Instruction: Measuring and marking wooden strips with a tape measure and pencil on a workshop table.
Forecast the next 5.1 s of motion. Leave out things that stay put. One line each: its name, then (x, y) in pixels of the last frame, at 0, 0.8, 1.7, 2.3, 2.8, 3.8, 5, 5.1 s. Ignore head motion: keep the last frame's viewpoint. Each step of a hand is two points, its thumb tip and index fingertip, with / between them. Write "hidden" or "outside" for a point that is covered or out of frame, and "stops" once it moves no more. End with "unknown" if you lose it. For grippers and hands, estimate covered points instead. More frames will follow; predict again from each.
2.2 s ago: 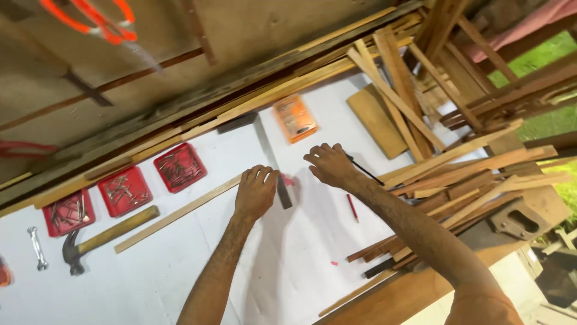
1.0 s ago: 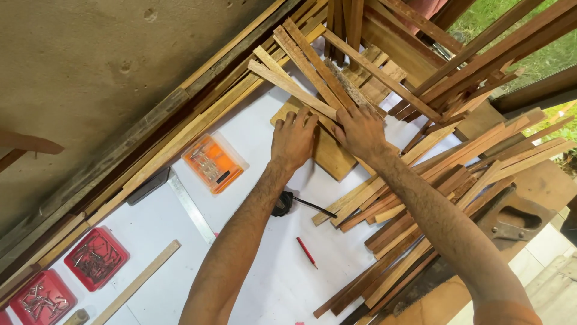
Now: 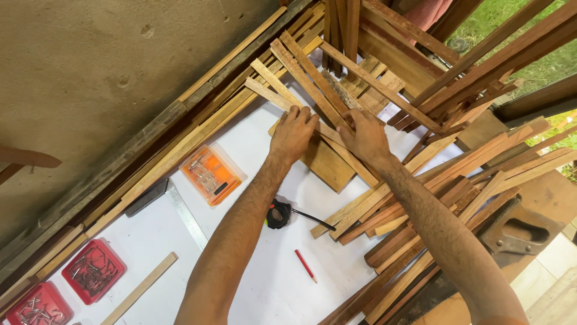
dark brown wooden strip with pale edges: (316, 124) (321, 120) (315, 130) (306, 133) (305, 132) (310, 124) (277, 143) (265, 165)
left hand: (302, 133)/(312, 118) (317, 154)/(318, 113) (315, 130)/(317, 123) (315, 147)/(329, 127) (366, 208)/(353, 189) (333, 168)/(331, 142) (281, 170)/(289, 138) (263, 171)/(272, 150)
right hand: (338, 129)/(347, 116) (341, 124)/(350, 101) (348, 133)/(360, 115) (363, 164)/(362, 157) (387, 200)/(369, 178) (383, 162)/(381, 156) (359, 165)/(357, 164) (345, 168)/(351, 169)

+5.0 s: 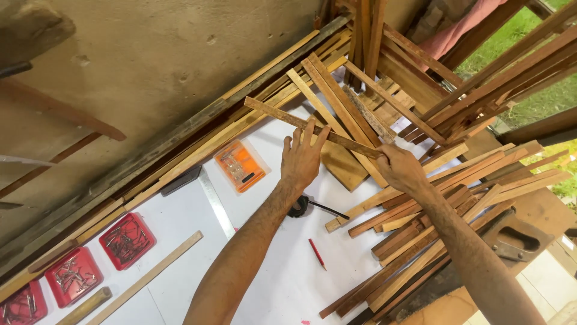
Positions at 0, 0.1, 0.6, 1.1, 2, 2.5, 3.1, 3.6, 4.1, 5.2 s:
dark brown wooden strip with pale edges: (316, 129) (307, 145) (228, 213) (201, 282) (157, 310) (158, 305) (152, 312) (156, 316) stops
black and green tape measure: (298, 206) (298, 206) (298, 206) (298, 206) (298, 206) (298, 206) (298, 206) (290, 203) (281, 219) (185, 289)
left hand: (313, 155)/(325, 127) (298, 154)/(310, 136) (227, 222)/(219, 210) (188, 293)/(181, 286) outside/(125, 324) outside/(124, 318) (194, 280)/(190, 268) (260, 233)/(255, 212) (244, 235)/(240, 219) outside
right hand: (381, 157)/(377, 157) (370, 157)/(373, 160) (273, 205)/(273, 192) (223, 261)/(214, 251) (172, 297)/(165, 289) (173, 292)/(167, 283) (224, 237)/(216, 230) (269, 221)/(271, 197) (254, 244)/(250, 214) outside/(140, 323)

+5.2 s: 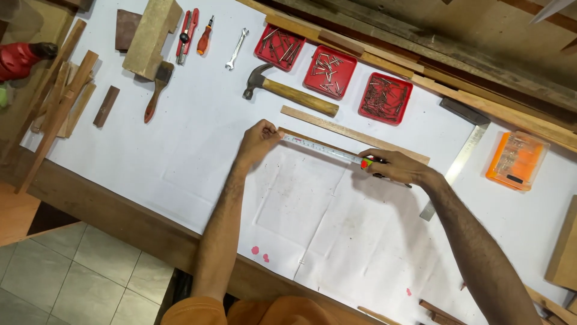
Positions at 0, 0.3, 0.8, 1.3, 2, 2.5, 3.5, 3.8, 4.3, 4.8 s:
black and green tape measure: (372, 163) (370, 159) (367, 159) (363, 162) (416, 180) (426, 185) (441, 193) stops
left hand: (284, 135)/(277, 135) (281, 129)/(273, 128) (291, 136)/(288, 123) (328, 155)/(328, 148) (332, 155)/(334, 146) (325, 160)/(335, 145) (393, 180)/(395, 173) stops
right hand: (367, 171)/(360, 158) (361, 162)/(357, 155) (361, 164)/(356, 154) (362, 171)/(356, 156) (416, 190)/(408, 173) (422, 197)/(419, 178) (436, 203)/(432, 184) stops

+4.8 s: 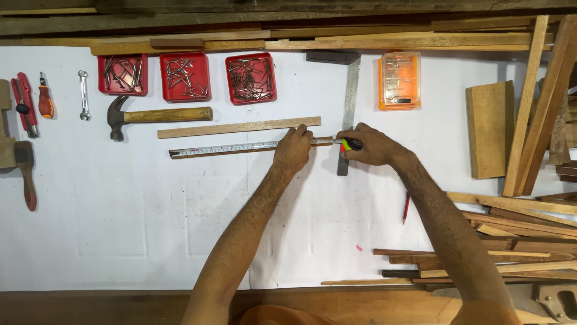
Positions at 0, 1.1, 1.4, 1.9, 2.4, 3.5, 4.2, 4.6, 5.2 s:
dark brown wooden strip with pale edges: (251, 149) (264, 149) (264, 149) (264, 149) (264, 149) (242, 142) (254, 164) (293, 164) (300, 129)
pale wooden strip: (240, 127) (240, 127) (240, 127) (240, 127) (240, 127) (230, 118) (256, 114) (328, 107) (312, 113)
black and green tape measure: (351, 144) (386, 181) (420, 187) (452, 174) (470, 166) (458, 162) stops
left hand: (307, 149)/(306, 140) (365, 175)/(360, 170) (385, 173)/(385, 169) (436, 163)/(454, 153) (455, 166)/(462, 154) (239, 152)/(237, 133) (241, 167)/(247, 162) (295, 165)/(292, 156) (303, 133)/(297, 120)
right hand: (344, 157)/(340, 137) (380, 201)/(376, 175) (411, 206)/(408, 176) (440, 192)/(442, 161) (456, 176)/(471, 151) (290, 131)/(285, 114) (315, 156)/(315, 150) (346, 173)/(350, 163) (320, 165)/(327, 153)

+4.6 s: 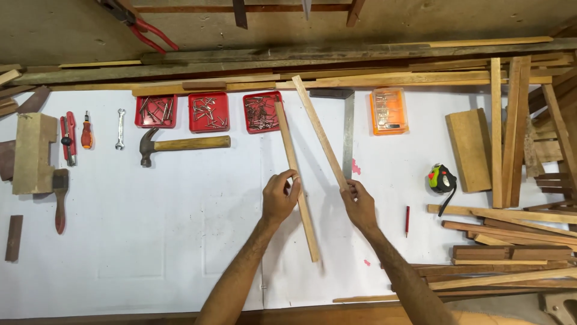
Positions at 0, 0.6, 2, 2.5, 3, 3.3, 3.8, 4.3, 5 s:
dark brown wooden strip with pale edges: (298, 181) (301, 156) (294, 159) (295, 160) (297, 159) (295, 159) (298, 157) (302, 148) (302, 148)
pale wooden strip: (323, 138) (311, 144) (302, 159) (302, 160) (303, 158) (303, 158) (305, 157) (309, 149) (309, 149)
left hand: (299, 180)/(296, 173) (304, 159)/(299, 149) (295, 164)/(288, 145) (298, 164)/(289, 145) (300, 165)/(291, 143) (300, 164)/(289, 143) (301, 163)/(292, 141) (318, 153)/(312, 137) (443, 168)/(444, 157)
right hand: (342, 190)/(345, 182) (320, 185)/(325, 176) (306, 177)/(310, 168) (305, 177)/(308, 167) (303, 176)/(309, 165) (303, 176)/(308, 164) (305, 176)/(310, 163) (330, 174)/(333, 162) (485, 183)/(487, 178)

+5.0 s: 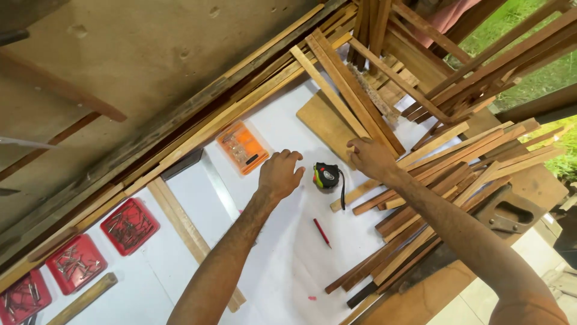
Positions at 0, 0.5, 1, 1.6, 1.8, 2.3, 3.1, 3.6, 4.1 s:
left hand: (302, 170)/(298, 160) (348, 136)/(351, 113) (341, 142)/(352, 111) (353, 137)/(363, 106) (357, 129)/(365, 106) (356, 139)/(361, 113) (352, 136)/(359, 110) (344, 130)/(357, 113) (362, 137)/(371, 115)
right hand: (349, 153)/(350, 146) (370, 122)/(374, 111) (370, 124)/(376, 113) (382, 108)/(384, 101) (385, 108)/(391, 93) (385, 106)/(388, 104) (393, 105)/(395, 103) (377, 116)/(385, 96) (383, 126)/(386, 107)

